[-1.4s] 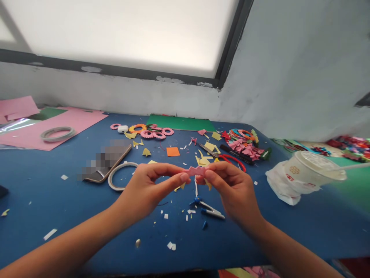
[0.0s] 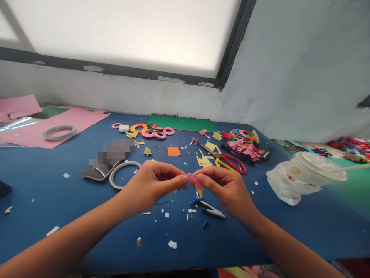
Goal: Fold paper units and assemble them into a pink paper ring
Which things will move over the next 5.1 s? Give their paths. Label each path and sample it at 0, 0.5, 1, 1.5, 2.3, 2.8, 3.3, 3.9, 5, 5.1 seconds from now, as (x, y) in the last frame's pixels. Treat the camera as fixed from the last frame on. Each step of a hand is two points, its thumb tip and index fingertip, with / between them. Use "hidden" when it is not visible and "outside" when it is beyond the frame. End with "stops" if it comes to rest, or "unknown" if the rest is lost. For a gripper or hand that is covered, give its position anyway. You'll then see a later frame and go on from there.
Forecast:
pink paper ring segment with yellow ends: (190, 178) (190, 184) (188, 172) (187, 175) (186, 186) (196, 214) (183, 166) (186, 157) (191, 183) (192, 182)
left hand: (190, 177)/(191, 183) (191, 181)/(192, 191) (187, 170)/(190, 180) (190, 174)/(192, 175) (190, 189)/(193, 186) (190, 214)/(196, 213) (175, 154)/(183, 161) (182, 167)/(184, 168) (188, 181)/(186, 193) (189, 180)/(187, 192)
right hand: (198, 175)/(192, 177) (194, 181)/(189, 182) (194, 177)/(189, 165) (196, 176)/(193, 175) (198, 194)/(197, 183) (210, 206)/(202, 208) (193, 177)/(190, 168) (197, 169)/(195, 162) (191, 181)/(185, 174) (190, 182)/(184, 172)

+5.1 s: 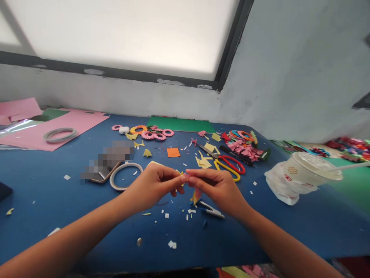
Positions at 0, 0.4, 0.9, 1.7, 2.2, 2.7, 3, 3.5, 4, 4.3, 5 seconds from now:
pink paper ring segment with yellow ends: (191, 182) (191, 180) (201, 192) (183, 202) (166, 163) (166, 166) (165, 183) (173, 192) (175, 189) (176, 190) (178, 191)
folded yellow paper unit: hidden hidden hidden hidden hidden (197, 158) (193, 161) (190, 178) (194, 171) (198, 160) (189, 176)
left hand: (188, 180)/(186, 193) (189, 181)/(186, 195) (178, 205)/(192, 204) (183, 198)/(186, 190) (174, 171)/(174, 156) (179, 166)/(177, 164) (180, 165)/(178, 171) (188, 176)/(186, 183) (185, 172)/(184, 181) (185, 172)/(184, 181) (184, 176)/(185, 183)
right hand: (189, 182)/(184, 173) (189, 185)/(185, 176) (209, 198)/(205, 203) (192, 207)/(185, 211) (197, 164)/(194, 163) (197, 161)/(196, 161) (196, 163)/(193, 160) (188, 178)/(185, 171) (194, 172)/(192, 170) (199, 165)/(198, 163) (193, 175)/(194, 173)

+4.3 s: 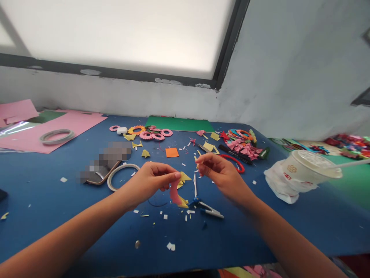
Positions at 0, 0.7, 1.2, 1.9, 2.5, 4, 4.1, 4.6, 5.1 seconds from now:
pink paper ring segment with yellow ends: (174, 192) (176, 192) (174, 195) (178, 196) (179, 197) (176, 198) (177, 197) (177, 201) (179, 205)
folded yellow paper unit: (196, 161) (187, 177) (185, 179) (187, 179) (187, 180) (188, 180) (188, 180) (186, 183) (187, 186)
left hand: (183, 173)/(182, 182) (182, 177)/(183, 184) (183, 177)/(184, 183) (186, 179)/(187, 186) (186, 181)/(191, 182) (186, 180)/(189, 180) (185, 178)/(188, 178) (184, 188)/(188, 183) (185, 189)/(187, 185)
right hand: (197, 166)/(196, 163) (191, 176)/(193, 174) (187, 184)/(189, 182) (189, 181)/(196, 183) (188, 182)/(197, 183) (191, 183)/(191, 180) (191, 182)/(192, 180) (191, 184)/(191, 184) (190, 187)/(191, 186)

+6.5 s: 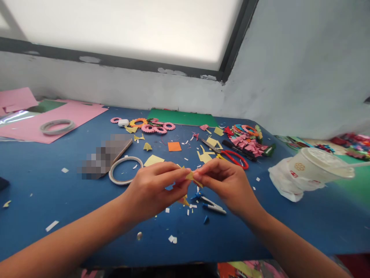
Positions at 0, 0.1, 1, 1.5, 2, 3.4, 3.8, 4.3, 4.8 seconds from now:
pink paper ring segment with yellow ends: (182, 198) (182, 199) (181, 198) (184, 173) (185, 180) (175, 191) (168, 186) (165, 182) (165, 182)
folded yellow paper unit: (193, 178) (192, 178) (193, 180) (195, 200) (199, 208) (192, 179) (185, 173) (182, 167) (181, 166)
left hand: (189, 181)/(193, 175) (189, 181)/(193, 175) (190, 182)/(196, 177) (183, 200)/(196, 204) (180, 216)/(201, 218) (188, 176)/(193, 180) (186, 171)/(184, 172) (182, 165)/(180, 166) (181, 164)/(179, 165)
right hand: (194, 178)/(199, 175) (194, 178)/(199, 176) (195, 180)/(193, 177) (203, 202)/(189, 195) (218, 213)/(202, 209) (196, 179)/(189, 185) (193, 167)/(188, 175) (181, 177)/(176, 173) (180, 186)/(177, 187)

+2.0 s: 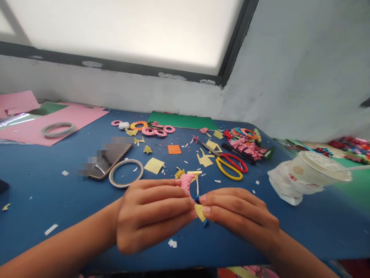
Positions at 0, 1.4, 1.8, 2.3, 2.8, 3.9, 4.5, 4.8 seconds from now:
pink paper ring segment with yellow ends: (186, 184) (175, 194) (169, 190) (166, 186) (165, 186) (165, 187) (171, 196) (174, 195)
folded yellow paper unit: (199, 212) (192, 183) (186, 176) (182, 171) (181, 170) (182, 171) (189, 185) (191, 183)
folded yellow paper unit: hidden hidden hidden hidden hidden (186, 180) (191, 174) (191, 174)
left hand: (181, 219)/(202, 221) (189, 180)/(194, 183) (186, 175)/(184, 176) (182, 168)/(181, 169) (182, 168)/(180, 169) (184, 169)/(181, 170) (188, 182)/(186, 182) (189, 182)/(187, 182)
right hand: (219, 217)/(202, 213) (196, 183)/(189, 189) (193, 170)/(188, 178) (181, 180)/(177, 176) (180, 189)/(177, 190) (187, 177)/(185, 177) (195, 174)/(195, 167) (195, 177)/(190, 174)

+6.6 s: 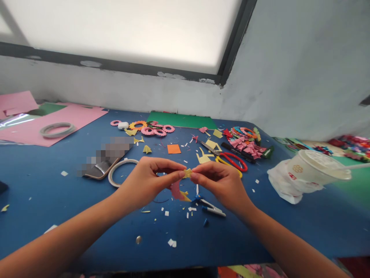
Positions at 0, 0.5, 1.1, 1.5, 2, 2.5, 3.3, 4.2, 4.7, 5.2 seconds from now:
pink paper ring segment with yellow ends: (176, 189) (179, 192) (178, 194) (181, 194) (180, 195) (182, 193) (184, 192) (182, 201) (186, 198) (183, 203)
left hand: (188, 173)/(190, 169) (188, 177)/(192, 173) (188, 179)/(189, 176) (188, 178)/(192, 177) (188, 179)/(191, 178) (189, 177)/(192, 175) (189, 177)/(193, 175) (183, 185)/(187, 182) (183, 184)/(190, 181) (181, 183)/(189, 180)
right hand: (192, 177)/(193, 173) (192, 177)/(195, 176) (192, 178)/(195, 178) (194, 178)/(200, 179) (193, 179)/(200, 181) (194, 177)/(201, 178) (194, 177)/(204, 181) (187, 186)/(191, 186) (188, 182)/(194, 183) (187, 182)/(194, 178)

